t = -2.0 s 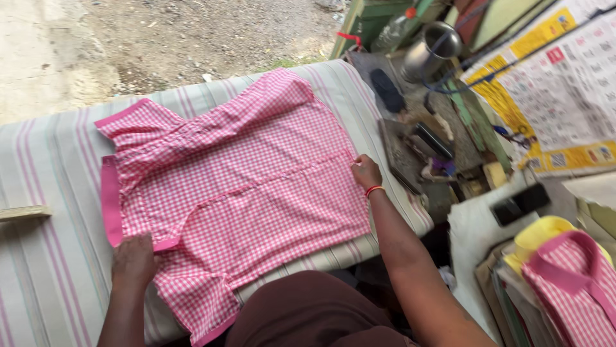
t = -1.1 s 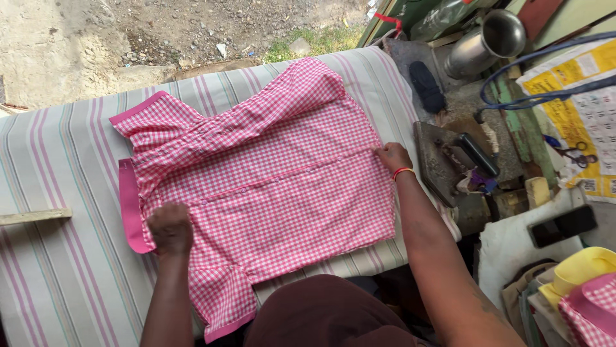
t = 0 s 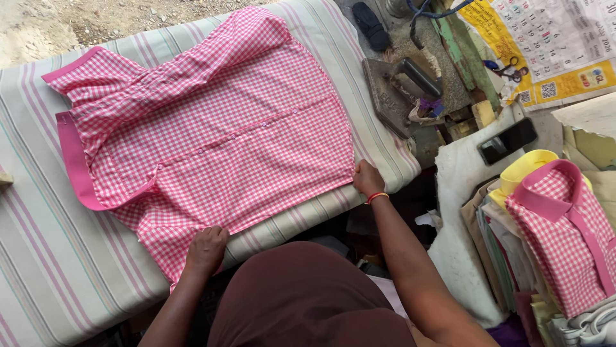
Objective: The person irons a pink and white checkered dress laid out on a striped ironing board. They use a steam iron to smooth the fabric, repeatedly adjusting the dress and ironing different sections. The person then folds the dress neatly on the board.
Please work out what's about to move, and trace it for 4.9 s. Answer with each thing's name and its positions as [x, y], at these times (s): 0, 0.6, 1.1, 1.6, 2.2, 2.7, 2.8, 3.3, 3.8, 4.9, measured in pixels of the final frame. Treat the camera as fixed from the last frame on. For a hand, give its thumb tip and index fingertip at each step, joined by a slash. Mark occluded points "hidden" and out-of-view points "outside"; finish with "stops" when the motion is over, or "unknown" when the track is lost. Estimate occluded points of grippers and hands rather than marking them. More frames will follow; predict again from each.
pink and white checkered dress: [214, 142] [215, 155] stops
heavy metal iron with black handle: [403, 92] [403, 92] [403, 92] [403, 92] [403, 92] [379, 101] [372, 113] [320, 200] [309, 222] [306, 175]
left hand: [218, 238]/[221, 241] [261, 214]/[244, 189] [237, 189]/[230, 179] [242, 170]/[230, 149] [246, 202]/[234, 195] [289, 232]/[289, 238] [292, 226]/[292, 231] [329, 233]/[324, 230] [344, 240]/[338, 238] [246, 246]/[249, 245]
right hand: [356, 174]/[358, 174] [286, 183]/[287, 168] [277, 180]/[264, 166] [312, 126]/[316, 102] [367, 95]/[364, 82] [370, 81]/[375, 88] [360, 103]/[365, 107] [326, 207]/[313, 203] [331, 268]/[315, 275] [310, 173]/[299, 156]

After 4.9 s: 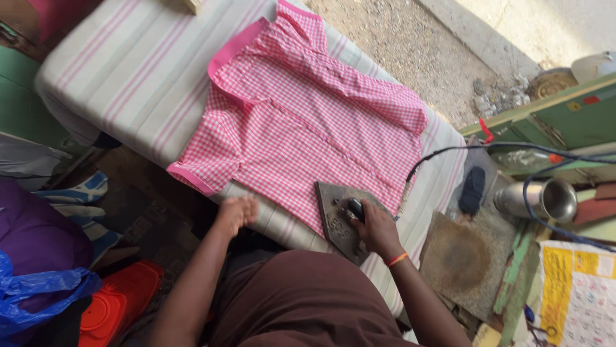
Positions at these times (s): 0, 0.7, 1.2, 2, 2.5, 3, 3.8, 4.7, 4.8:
pink and white checkered dress: [308, 128] [304, 131] [308, 124] [311, 115] [311, 115] [318, 111] [314, 112] stops
heavy metal iron with black handle: [348, 217] [336, 219] [297, 182] [269, 159] [272, 151] [277, 145] [276, 138] [266, 118] [266, 122]
left hand: [248, 196]/[250, 198] [238, 174]/[223, 169] [240, 175]/[233, 171] [217, 179]/[208, 189] [196, 112]/[192, 121] [201, 119]/[192, 131] [244, 89]/[250, 77] [210, 120]/[218, 117] [172, 131]/[179, 130]
right hand: [352, 220]/[362, 202] [335, 223]/[347, 210] [291, 174]/[304, 165] [277, 149]/[299, 135] [272, 152]/[289, 122] [274, 147]/[294, 121] [282, 140]/[303, 124] [265, 116]/[279, 108] [265, 115]/[280, 106]

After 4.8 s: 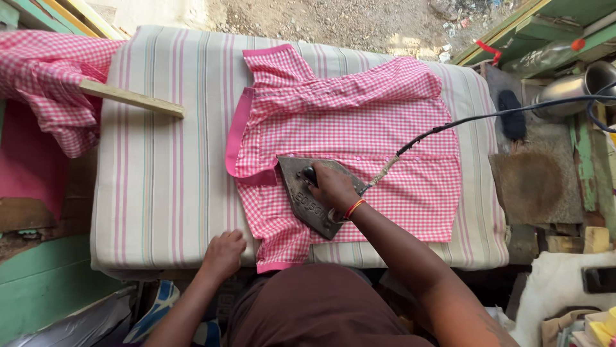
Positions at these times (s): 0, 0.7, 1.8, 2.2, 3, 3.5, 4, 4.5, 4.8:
pink and white checkered dress: [342, 151] [342, 151] [344, 139] [343, 136] [343, 136] [338, 136] [338, 146] stops
heavy metal iron with black handle: [316, 191] [314, 191] [287, 197] [286, 193] [282, 182] [283, 182] [283, 186] [286, 193] [282, 202]
left hand: [241, 244]/[244, 239] [248, 233]/[251, 217] [265, 160]/[272, 157] [270, 160]/[280, 161] [244, 156]/[241, 152] [245, 163]/[238, 166] [260, 221]/[261, 231] [243, 225]/[247, 229] [211, 226]/[212, 225]
right hand: [310, 185]/[315, 168] [315, 189]/[314, 171] [285, 197]/[280, 191] [286, 197]/[280, 188] [277, 193]/[274, 180] [269, 197]/[276, 179] [268, 197]/[273, 179] [293, 202]/[278, 185] [426, 176]/[432, 162]

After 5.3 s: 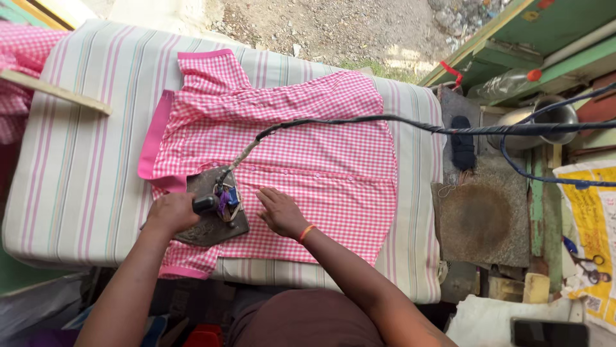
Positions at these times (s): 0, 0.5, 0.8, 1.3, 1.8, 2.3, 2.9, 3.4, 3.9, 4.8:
heavy metal iron with black handle: [204, 207] [227, 201] [254, 194] [294, 199] [327, 209] [387, 209] [404, 204] stops
left hand: [192, 212]/[193, 203] [220, 213]/[225, 208] [260, 211]/[263, 205] [293, 211]/[298, 203] [322, 215]/[321, 208] [410, 222]/[396, 209] [351, 212]/[339, 217] [297, 228]/[290, 235] [301, 234]/[293, 243] [275, 271]/[268, 283]
right hand: [266, 211]/[265, 192] [365, 195]/[381, 176] [362, 196]/[377, 176] [364, 199]/[379, 181] [399, 194]/[402, 179] [414, 282]/[413, 276] [446, 238]/[446, 235] [443, 173]/[447, 172] outside [446, 192]/[452, 202]

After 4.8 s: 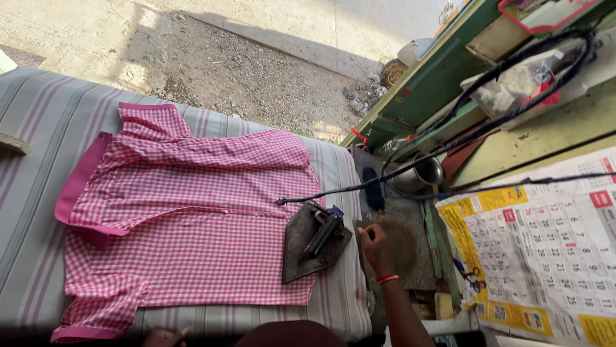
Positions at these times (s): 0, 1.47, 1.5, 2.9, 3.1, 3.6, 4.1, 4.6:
heavy metal iron with black handle: [316, 240] [303, 282] [304, 282] [217, 296] [220, 291] [211, 292] [210, 296] [208, 297]
left hand: [196, 327]/[187, 344] [184, 321]/[179, 306] [177, 322]/[171, 302] [227, 303]/[226, 276] [241, 308]/[240, 279] [237, 311]/[229, 281] [242, 313]/[237, 285] [242, 320]/[236, 289]
right hand: [360, 229]/[367, 239] [309, 297]/[313, 286] [309, 299]/[314, 287] [324, 267]/[323, 264] [372, 261]/[372, 258] [349, 220]/[346, 217] [356, 187]/[356, 185] [366, 219]/[371, 220]

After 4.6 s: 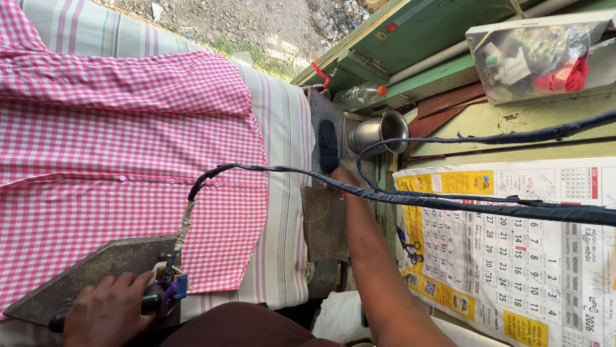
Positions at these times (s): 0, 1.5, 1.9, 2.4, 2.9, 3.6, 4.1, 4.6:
heavy metal iron with black handle: [104, 286] [105, 289] [127, 279] [117, 280] [79, 313] [87, 321] [261, 251] [315, 246]
left hand: [150, 314]/[145, 275] [176, 298]/[149, 272] [181, 280]/[156, 260] [182, 289]/[161, 268] outside/[26, 279] outside outside unknown
right hand: [323, 182]/[328, 183] [306, 139]/[310, 140] outside [368, 6]/[363, 9] [184, 281]/[190, 276] [72, 321]/[45, 298] [269, 227]/[265, 203] [331, 214]/[334, 202]

